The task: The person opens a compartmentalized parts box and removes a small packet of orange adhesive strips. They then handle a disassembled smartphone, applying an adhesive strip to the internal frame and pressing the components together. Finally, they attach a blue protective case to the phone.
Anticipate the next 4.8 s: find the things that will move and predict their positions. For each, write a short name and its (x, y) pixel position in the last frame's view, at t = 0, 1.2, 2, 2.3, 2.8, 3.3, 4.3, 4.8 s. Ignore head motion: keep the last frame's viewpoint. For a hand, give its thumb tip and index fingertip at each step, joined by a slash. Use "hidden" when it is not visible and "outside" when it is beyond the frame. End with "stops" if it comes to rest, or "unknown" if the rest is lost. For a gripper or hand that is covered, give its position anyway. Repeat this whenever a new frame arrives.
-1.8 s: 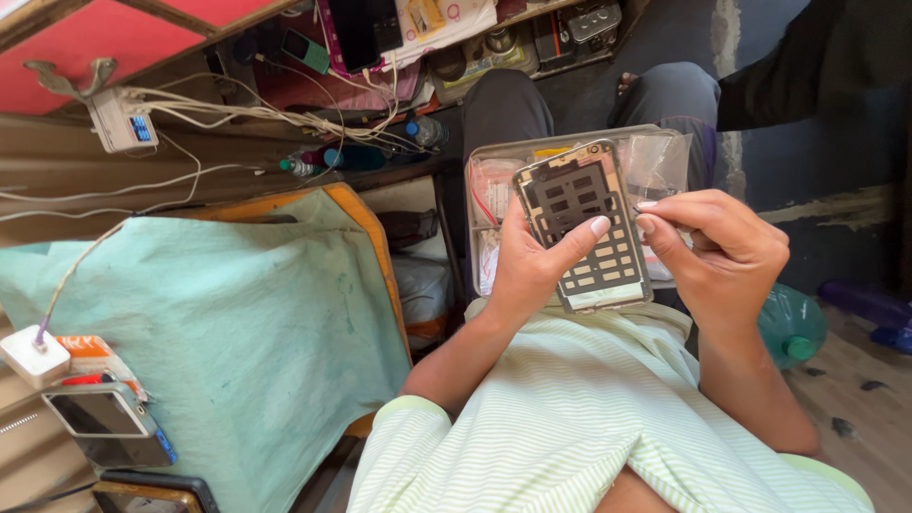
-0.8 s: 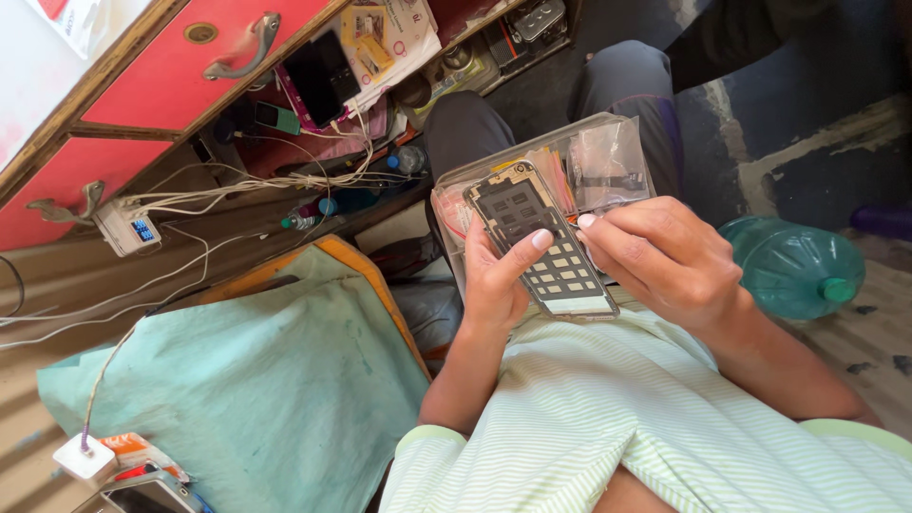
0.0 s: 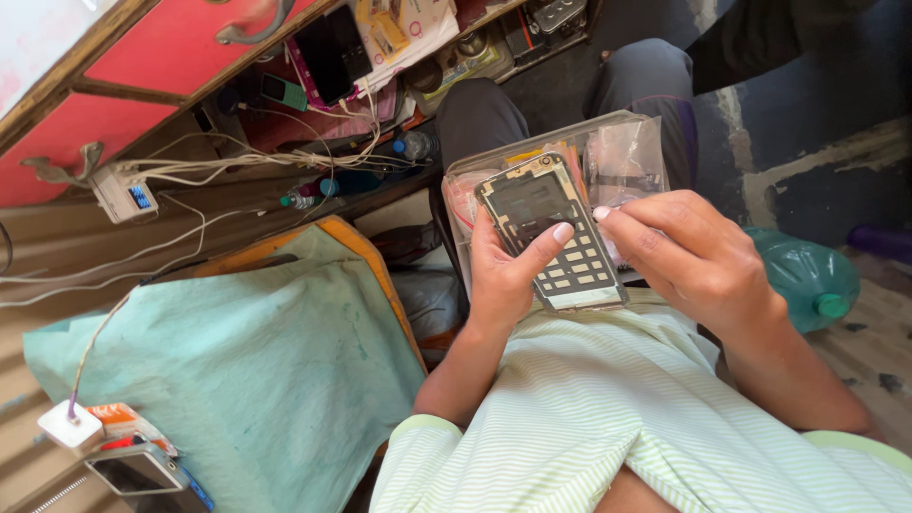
tiny dark flex strip: (597, 215) hidden (626, 183) (596, 216) (599, 203) (583, 208) (585, 209) (592, 214)
left hand: (563, 231)/(536, 188) (573, 219)/(545, 178) (563, 225)/(499, 152) (588, 235)/(583, 213) (571, 224)/(570, 215) (566, 220)/(557, 211) (578, 223)/(572, 207) (564, 232)/(549, 196)
right hand: (614, 241)/(607, 211) (616, 221)/(620, 196) (624, 204)/(632, 188) (598, 211)/(613, 197) (605, 209)/(615, 195) (611, 213)/(618, 196) (600, 216)/(622, 190) (620, 208)/(655, 169)

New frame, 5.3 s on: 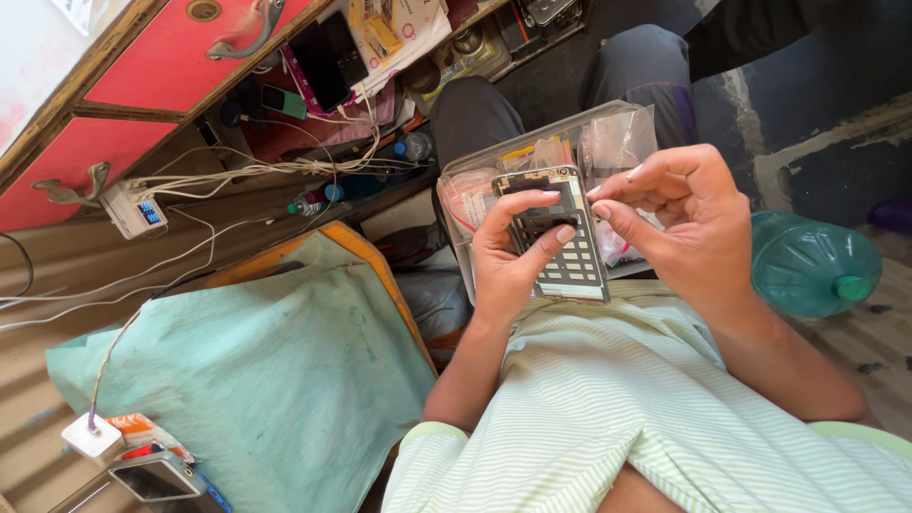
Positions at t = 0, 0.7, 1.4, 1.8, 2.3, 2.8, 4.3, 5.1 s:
disassembled smartphone frame: (553, 235) (556, 236) (561, 247) (558, 245) (554, 236) (558, 242) (560, 221) (584, 220)
tiny dark flex strip: (591, 204) (592, 202) (598, 209) (599, 206) (602, 192) (605, 188) (605, 185) (585, 175)
left hand: (568, 234)/(552, 200) (571, 233)/(552, 198) (574, 245)/(559, 209) (572, 241)/(558, 207) (574, 234)/(560, 201) (578, 237)/(567, 205) (543, 226)/(540, 170) (584, 230)/(551, 173)
right hand: (609, 208)/(641, 172) (613, 219)/(633, 185) (616, 219)/(632, 186) (615, 213)/(619, 183) (618, 200)/(621, 176) (618, 195)/(621, 176) (613, 195)/(618, 171) (601, 186)/(596, 170)

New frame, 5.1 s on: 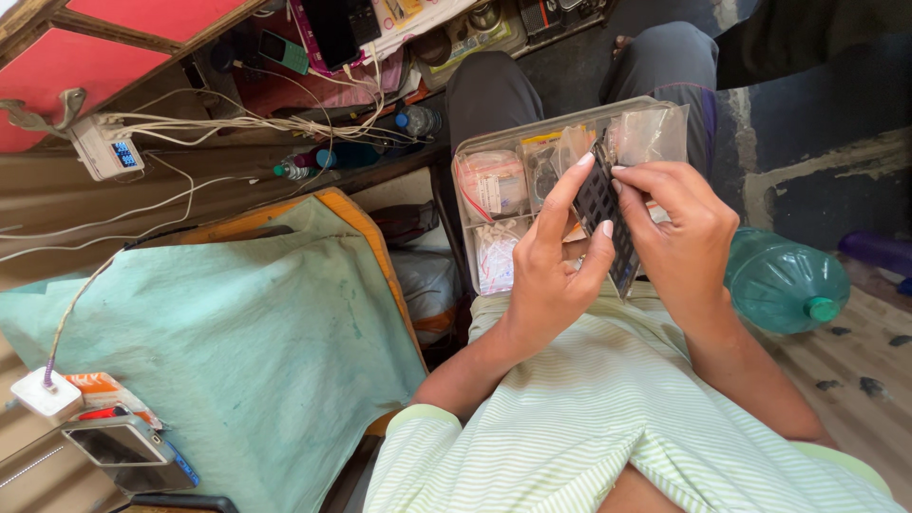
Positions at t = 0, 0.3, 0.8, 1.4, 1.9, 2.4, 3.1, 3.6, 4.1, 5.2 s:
disassembled smartphone frame: (606, 217) (609, 225) (611, 222) (610, 228) (605, 233) (598, 248) (590, 258) (591, 262) (587, 263) (610, 285)
tiny dark flex strip: (610, 171) (615, 172) hidden hidden hidden (596, 201) (584, 222) (581, 225) (578, 226) hidden
left hand: (605, 227)/(582, 164) (605, 231)/(584, 159) (613, 236)/(599, 167) (604, 239)/(583, 169) (592, 242)/(569, 183) (567, 224)/(569, 176) (573, 226)/(575, 211) (569, 231)/(573, 210) (571, 231)/(566, 217) (583, 238)/(584, 231)
right hand: (625, 184)/(624, 167) (623, 178)/(628, 164) (620, 179)/(626, 160) (624, 186)/(623, 171) (625, 186)/(625, 174) (606, 207)/(607, 194) (596, 227)/(604, 217) (593, 226)/(602, 218) (587, 222)/(600, 224) (601, 226)/(610, 225)

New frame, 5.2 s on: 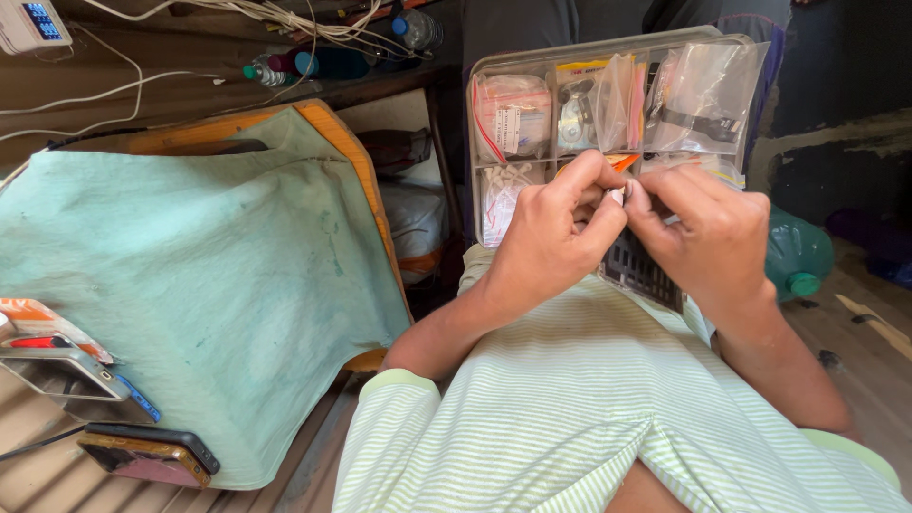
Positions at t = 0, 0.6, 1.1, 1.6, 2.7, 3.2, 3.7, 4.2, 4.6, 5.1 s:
disassembled smartphone frame: (630, 254) (639, 259) (633, 244) (633, 240) (637, 239) (633, 231) (623, 231) (623, 225) (621, 224) (635, 205)
left hand: (612, 198)/(614, 190) (598, 188)/(605, 184) (585, 178)/(595, 173) (586, 175)/(594, 170) (592, 175)/(597, 171) (596, 170)/(599, 168) (595, 172)/(589, 164) (599, 168)/(592, 154) (594, 173)/(595, 153) (598, 181)/(601, 170)
right hand: (629, 185)/(640, 184) (647, 196)/(645, 181) (653, 214)/(665, 203) (645, 205)/(657, 191) (628, 194)/(641, 176) (628, 184)/(632, 165) (613, 186)/(612, 166) (615, 177)/(615, 154) (612, 168)/(620, 144) (615, 152)/(626, 137)

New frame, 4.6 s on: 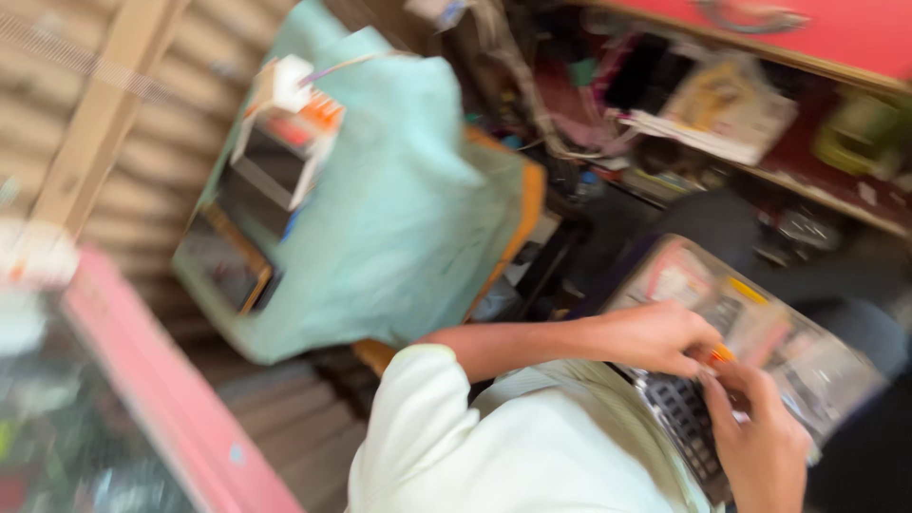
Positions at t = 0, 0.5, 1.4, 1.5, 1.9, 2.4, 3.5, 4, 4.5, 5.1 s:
disassembled smartphone frame: (684, 423) (700, 420) (685, 479) (683, 479) (680, 474) (682, 466) (685, 447) (691, 448) stops
left hand: (692, 371)/(700, 360) (689, 379)/(696, 374) (653, 418)/(648, 408) (655, 422)/(648, 410) (661, 408)/(660, 405) (664, 404)/(668, 401) (677, 399)/(698, 400) (683, 401)/(696, 402) (685, 402)/(699, 403) (690, 406)/(699, 406)
right hand: (709, 378)/(726, 367) (709, 372)/(725, 369) (685, 429)/(693, 415) (683, 429)/(691, 417) (691, 430)/(703, 415) (701, 438)/(708, 417) (702, 432)/(707, 413) (706, 426)/(718, 411) stops

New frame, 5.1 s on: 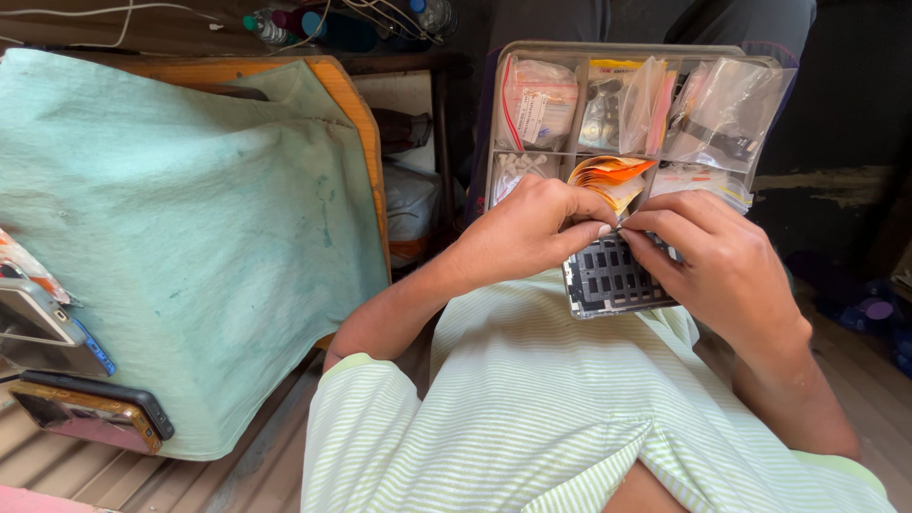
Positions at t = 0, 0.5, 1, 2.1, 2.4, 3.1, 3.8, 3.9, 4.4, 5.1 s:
disassembled smartphone frame: (627, 271) (625, 272) (622, 291) (599, 338) (591, 346) stops
left hand: (604, 230)/(615, 221) (602, 230)/(603, 217) (597, 242)/(590, 230) (565, 296)/(567, 290) (557, 311)/(557, 305) (551, 308)/(552, 310) (558, 305)/(559, 293) (554, 301)/(558, 286) (557, 302)/(560, 280) (558, 301)/(559, 279)
right hand: (631, 241)/(633, 225) (626, 245)/(626, 222) (614, 263)/(620, 246) (587, 307)/(588, 293) (583, 314)/(583, 304) (576, 317)/(583, 306) (582, 313)/(583, 298) (583, 312)/(582, 297) (583, 312)/(578, 292) (589, 318)/(585, 301)

